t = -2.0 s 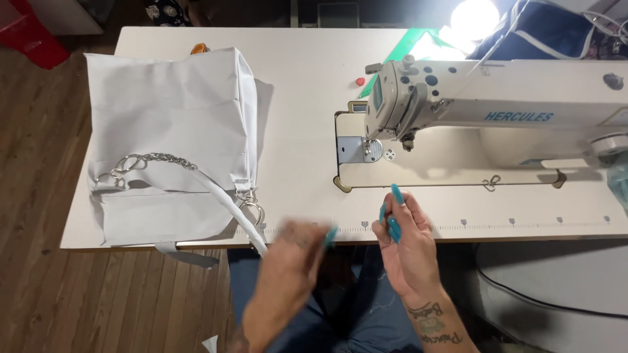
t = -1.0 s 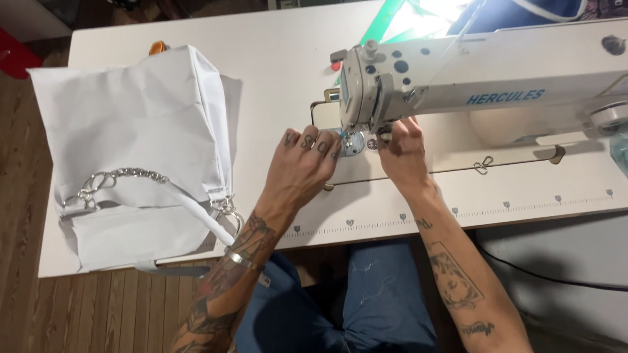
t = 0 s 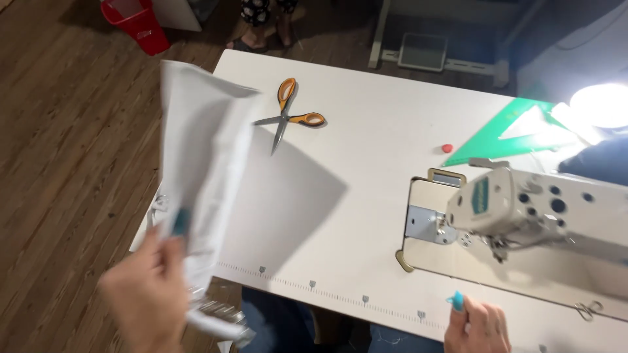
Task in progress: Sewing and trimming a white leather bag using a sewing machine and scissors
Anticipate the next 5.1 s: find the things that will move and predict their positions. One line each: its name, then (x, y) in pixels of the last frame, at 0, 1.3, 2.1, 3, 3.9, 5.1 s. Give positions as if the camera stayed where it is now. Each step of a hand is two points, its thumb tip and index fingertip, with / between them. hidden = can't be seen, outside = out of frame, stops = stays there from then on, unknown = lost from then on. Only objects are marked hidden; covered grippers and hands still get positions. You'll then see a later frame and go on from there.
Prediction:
white leather bag with chain strap: (201, 186) (226, 146) (253, 163) stops
orange-handled scissors: (286, 118) (309, 165) (388, 349) outside outside outside
left hand: (178, 237)/(173, 224) (234, 154)/(233, 148) (341, 271)/(344, 243) outside outside (405, 348)/(437, 311)
right hand: (459, 301)/(461, 302) (313, 169)/(309, 136) outside/(380, 330) outside outside outside

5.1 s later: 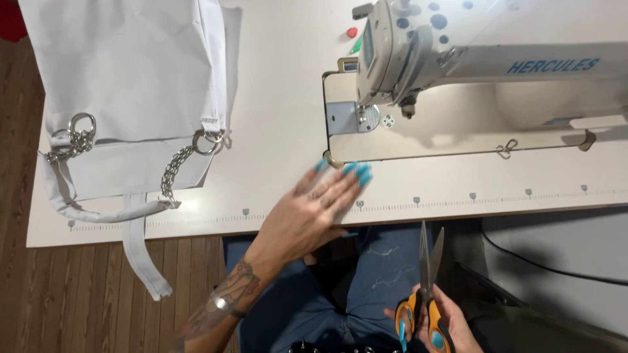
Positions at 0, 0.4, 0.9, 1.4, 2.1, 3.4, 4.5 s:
orange-handled scissors: (427, 294) (431, 292) (418, 306) (421, 309) (385, 324) (562, 178) (553, 173)
left hand: (347, 232)/(364, 184) (343, 264)/(371, 259) (348, 142)/(394, 145) (339, 187)/(374, 191) (403, 254)/(395, 250) (381, 254)/(388, 254) (355, 255)/(381, 246)
right hand: (432, 287)/(419, 288) (436, 299)/(427, 291) (426, 329)/(415, 314) (416, 332)/(418, 312) (391, 327)/(384, 337) (602, 189)/(601, 175) (421, 246)/(401, 241)

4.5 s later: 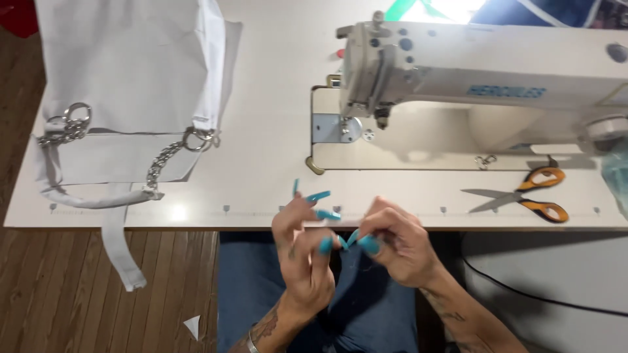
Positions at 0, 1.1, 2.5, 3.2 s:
left hand: (313, 243)/(339, 240) (347, 218)/(336, 223) (286, 161)/(291, 167) (284, 162)/(290, 165)
right hand: (374, 240)/(359, 237) (365, 266)/(350, 176) (339, 128)/(344, 130) (340, 126)/(342, 126)

